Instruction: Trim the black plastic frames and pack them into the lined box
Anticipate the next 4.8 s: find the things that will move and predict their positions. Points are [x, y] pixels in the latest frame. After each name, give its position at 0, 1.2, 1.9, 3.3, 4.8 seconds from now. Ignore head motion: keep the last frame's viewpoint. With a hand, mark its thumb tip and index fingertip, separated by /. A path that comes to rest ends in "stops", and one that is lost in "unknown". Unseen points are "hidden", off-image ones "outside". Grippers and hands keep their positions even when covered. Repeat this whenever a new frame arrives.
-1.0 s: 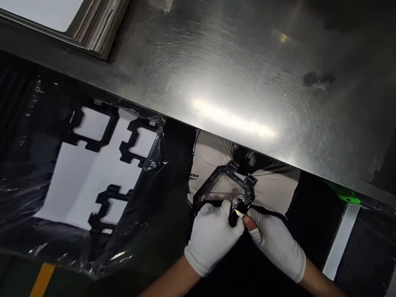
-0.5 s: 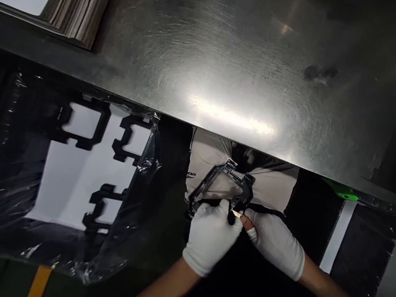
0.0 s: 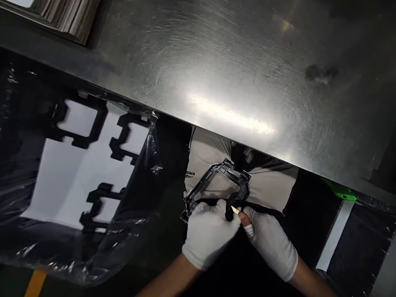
black plastic frame: [217, 193] [212, 156] [296, 114] [284, 107] [306, 166]
silver utility knife: [238, 212] [310, 168] [263, 137] [309, 121] [320, 132]
left hand: [231, 207]/[224, 215] [208, 163]/[219, 215] [316, 104]/[290, 141] [299, 71]/[249, 139] [320, 153]/[270, 173]
right hand: [238, 211]/[240, 224] [320, 178]/[311, 186] [274, 141]/[267, 135] [312, 121]/[305, 106] [395, 172]/[364, 162]

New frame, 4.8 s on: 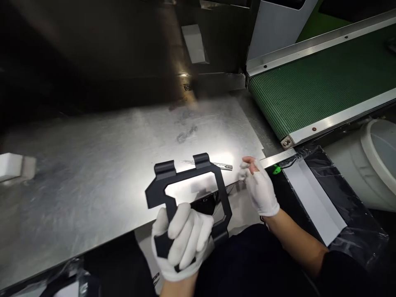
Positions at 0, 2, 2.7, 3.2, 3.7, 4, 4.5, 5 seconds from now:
silver utility knife: [212, 165] [212, 165] [212, 165] [206, 155] [183, 144] [184, 146] [183, 144] [172, 133]
right hand: [246, 160]/[241, 161] [316, 181]/[309, 183] [197, 111]/[195, 116] [197, 117]/[197, 123] [193, 118]/[192, 123] [192, 123]/[184, 125] [192, 124]/[183, 119] [191, 123]/[180, 120]

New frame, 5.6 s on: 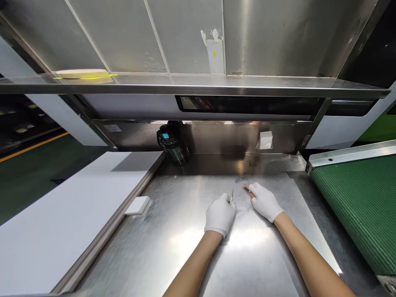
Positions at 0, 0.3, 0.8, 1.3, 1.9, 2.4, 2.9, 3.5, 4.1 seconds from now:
silver utility knife: [231, 200] [237, 205] [238, 206] [242, 203] stops
left hand: [232, 202]/[231, 205] [235, 193]/[234, 195] [240, 195]/[236, 195] [245, 193]/[240, 194] [244, 194]/[241, 194] [243, 195]/[239, 200] [246, 200]/[245, 197] [247, 201]/[246, 196] [248, 202]/[246, 198]
right hand: [251, 196]/[243, 188] [255, 184]/[255, 183] [253, 182]/[251, 182] [240, 197]/[241, 198] [241, 199]/[242, 199] [242, 199]/[243, 199] stops

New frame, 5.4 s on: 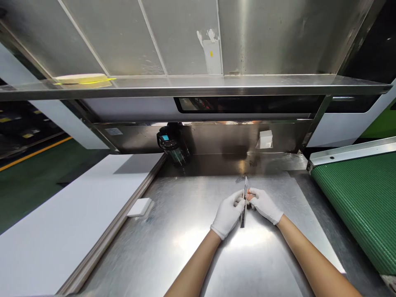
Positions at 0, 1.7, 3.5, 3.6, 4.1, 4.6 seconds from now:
right hand: [242, 196]/[245, 200] [243, 197]/[247, 200] [247, 202]/[250, 205] stops

